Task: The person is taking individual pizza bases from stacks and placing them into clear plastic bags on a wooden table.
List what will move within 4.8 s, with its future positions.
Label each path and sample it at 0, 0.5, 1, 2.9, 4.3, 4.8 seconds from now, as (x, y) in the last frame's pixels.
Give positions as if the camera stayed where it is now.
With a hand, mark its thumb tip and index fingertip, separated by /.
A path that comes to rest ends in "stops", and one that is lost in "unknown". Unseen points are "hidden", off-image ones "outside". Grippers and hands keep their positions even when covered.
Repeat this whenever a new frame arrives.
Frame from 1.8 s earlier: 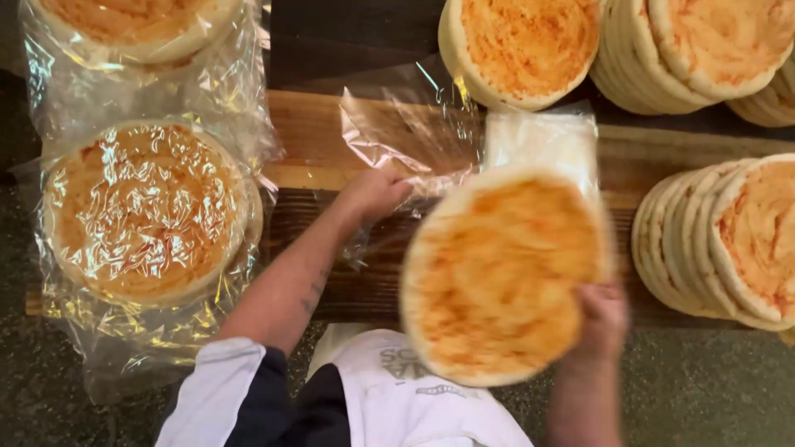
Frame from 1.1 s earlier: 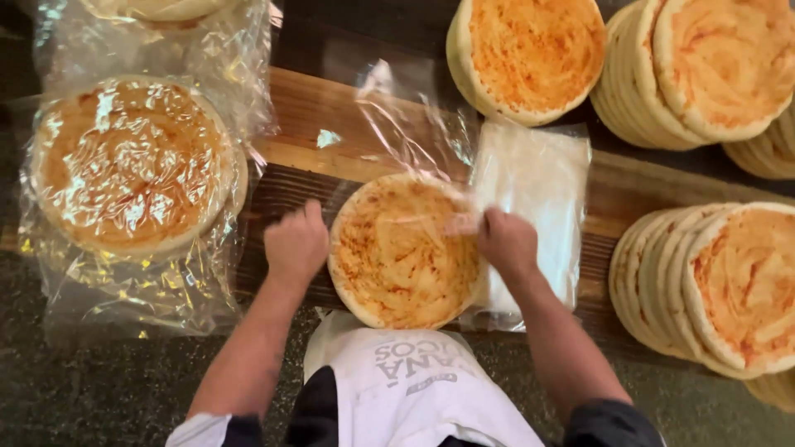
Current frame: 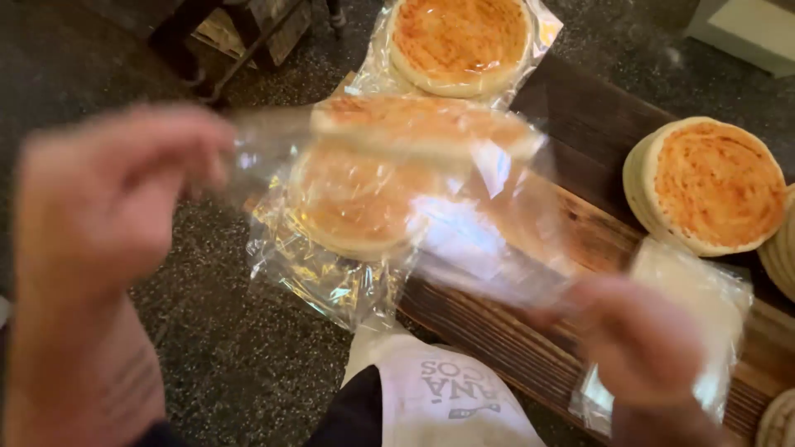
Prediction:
sauced pizza base: (425, 129) (367, 184) (359, 174) stops
clear plastic bag: (404, 186) (354, 215) (343, 198) stops
clear plastic bag: hidden hidden hidden outside (625, 283) (638, 284)
left hand: (178, 153)/(240, 148) (326, 191)/(304, 152) (559, 356)/(589, 317) (714, 399)/(729, 407) (674, 381)/(662, 361) (638, 260)/(639, 262)
right hand: (592, 310)/(567, 302) (397, 225)/(410, 175) (571, 395)/(577, 382) outside (677, 369)/(673, 377) (671, 386)/(669, 394)

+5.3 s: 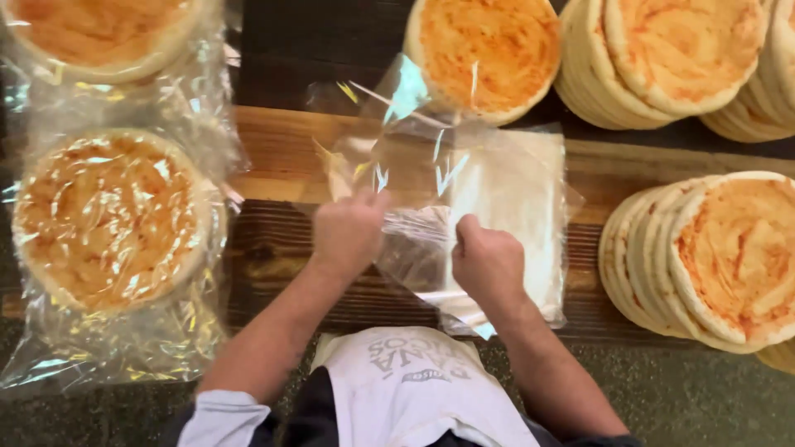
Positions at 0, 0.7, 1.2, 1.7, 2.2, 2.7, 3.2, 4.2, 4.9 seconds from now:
sauced pizza base: (487, 47) (487, 47) (479, 46) outside (439, 284) (369, 273) (361, 263) (211, 89) (109, 227)
clear plastic bag: (416, 192) (390, 187) (361, 158) (367, 178) (376, 178) (350, 162) (362, 228) (266, 80) (108, 271)
left hand: (372, 220)/(380, 210) (295, 213)/(300, 207) (348, 221)/(351, 213) (345, 210)/(352, 191) (352, 175)/(366, 180) (368, 225)/(366, 215) (293, 295)/(284, 310) unknown
right hand: (463, 242)/(467, 242) (476, 178)/(487, 153) (508, 30)/outside outside (513, 276)/(519, 260) (408, 210)/(425, 161) (438, 316)/(456, 312) (521, 80)/(517, 121) (198, 227)/(216, 198)

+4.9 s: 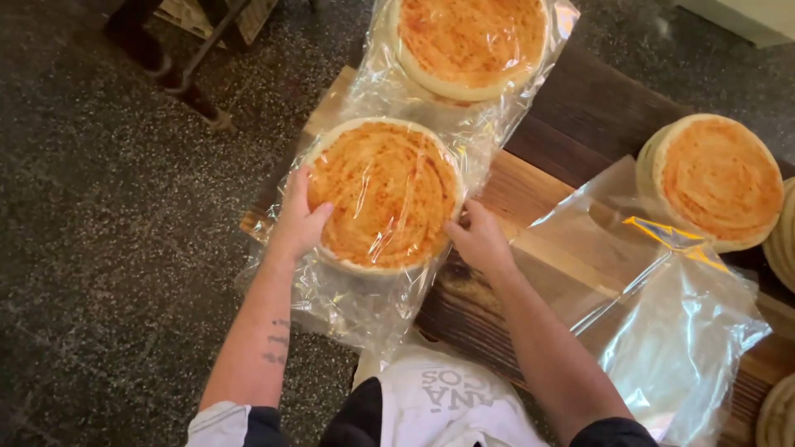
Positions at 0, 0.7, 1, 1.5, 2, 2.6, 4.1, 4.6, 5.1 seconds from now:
sauced pizza base: (718, 178) (718, 178) (718, 178) (718, 178) (718, 178) (718, 178) (716, 180) outside (594, 380)
clear plastic bag: (366, 230) (348, 218) stops
clear plastic bag: (615, 267) (611, 278) (609, 276) (625, 276) (633, 283) (616, 284) (565, 240) (557, 230) (555, 223)
left hand: (338, 207)/(313, 169) (639, 385)/(648, 359) (638, 365)/(640, 356) (675, 371)/(662, 365) (691, 369)/(675, 366) (670, 348)/(672, 346) (562, 280)/(563, 273) (564, 308)/(570, 267) (564, 279)/(561, 279)
right hand: (445, 226)/(457, 206) (691, 397)/(686, 410) (704, 395)/(707, 396) (725, 382)/(715, 388) (702, 369)/(718, 388) (685, 346)/(681, 372) (716, 225)/(743, 243) outside (657, 410)/(662, 400)

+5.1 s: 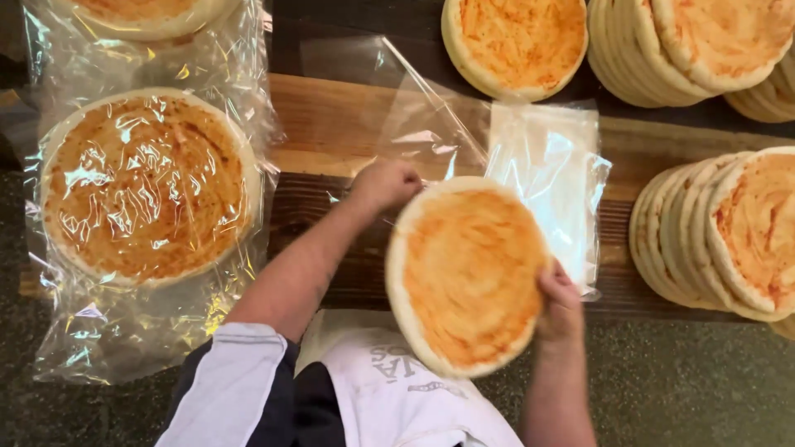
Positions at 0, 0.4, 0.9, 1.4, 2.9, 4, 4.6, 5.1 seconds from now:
sauced pizza base: (470, 276) (417, 251) (430, 234) (488, 201) (169, 174) (141, 176) stops
clear plastic bag: (397, 130) (387, 130) (394, 167) (474, 237) (180, 223) (145, 221) stops
clear plastic bag: hidden (460, 130) (460, 130) (460, 130) (460, 130) (461, 166) (474, 165) (475, 159)
left hand: (417, 187)/(418, 188) (399, 196)/(398, 193) (344, 249)/(339, 244) (310, 280)/(333, 286) (79, 199)/outside (499, 233)/(490, 228) (506, 215)/(497, 219) (512, 219)/(504, 214)
right hand: (543, 274)/(546, 262) (459, 220)/(506, 178) (499, 214)/(508, 217) (707, 272)/(693, 243) (273, 155)/(265, 133) (555, 232)/(556, 232) (534, 221)/(540, 227) (523, 215)/(528, 220)

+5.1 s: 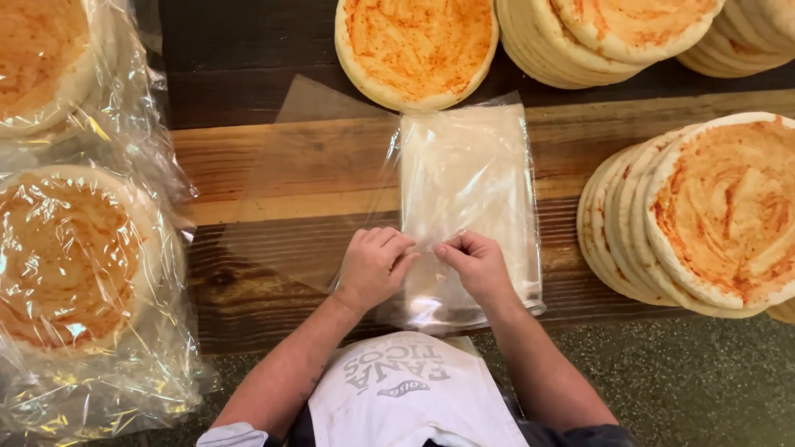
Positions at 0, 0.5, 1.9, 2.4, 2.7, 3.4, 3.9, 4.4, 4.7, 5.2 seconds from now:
sauced pizza base: (417, 37) (417, 37) (411, 33) (415, 35) (416, 38) (417, 237) (336, 283) (336, 261) (270, 239) outside
clear plastic bag: (373, 199) (351, 212) (296, 190) (299, 196) (300, 194) (284, 186) (311, 192) (333, 232) (282, 231) outside
left hand: (418, 255)/(411, 251) (343, 202)/(338, 206) (290, 236)/(292, 232) (326, 254)/(315, 245) (312, 245)/(317, 243) (315, 228)/(319, 232) (298, 250)/(300, 241) (285, 368)/(283, 371) (52, 235)/(57, 271) outside
right hand: (434, 248)/(440, 252) (430, 251)/(430, 269) (440, 89)/(477, 82) (463, 70)/(489, 63) (453, 72)/(489, 67) (475, 265)/(510, 203) (386, 232)/(417, 205) (425, 333)/(419, 316) (397, 175)/(401, 194) (145, 406)/(143, 394)

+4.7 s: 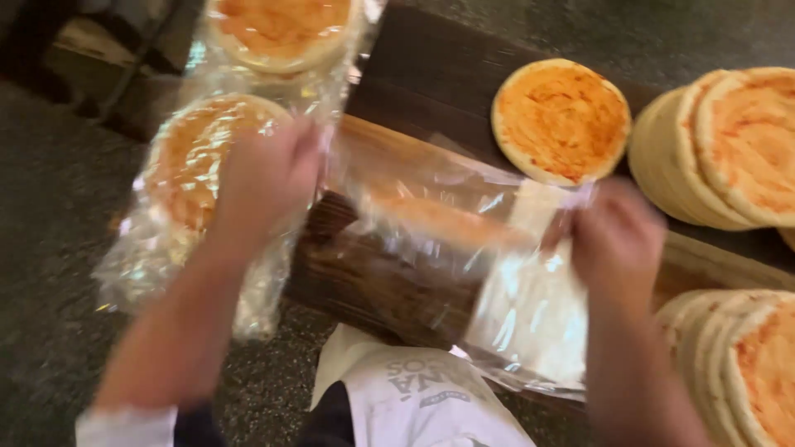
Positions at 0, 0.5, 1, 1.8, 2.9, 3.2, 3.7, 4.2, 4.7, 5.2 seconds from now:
sauced pizza base: (441, 217) (202, 133) (230, 161) stops
sauced pizza base: (562, 122) (562, 122) (562, 122) (562, 122) (562, 122) (562, 122) (562, 122) (562, 122) (563, 121) (597, 95)
clear plastic bag: (441, 217) (221, 199) (234, 208) (213, 203) stops
clear plastic bag: hidden (407, 200) (407, 200) (455, 220) (454, 219) (467, 220) (457, 209) (442, 213) (426, 193) (421, 183)
left hand: (321, 142)/(305, 167) outside (146, 200)/(121, 174) (447, 242)/(461, 222) (505, 311)/(498, 296) (466, 223)/(465, 224) (463, 261)/(471, 242) (394, 242)/(399, 238) (401, 248)/(400, 242) (414, 236)/(413, 238)
right hand: (576, 210)/(575, 225) (345, 286)/(335, 279) (330, 193)/(334, 166) (499, 312)/(519, 284) (497, 283)/(500, 298) (510, 299)/(510, 320) (503, 268)/(513, 274) (501, 278)/(502, 275) (583, 166)/(626, 172) (621, 122)/(642, 102)

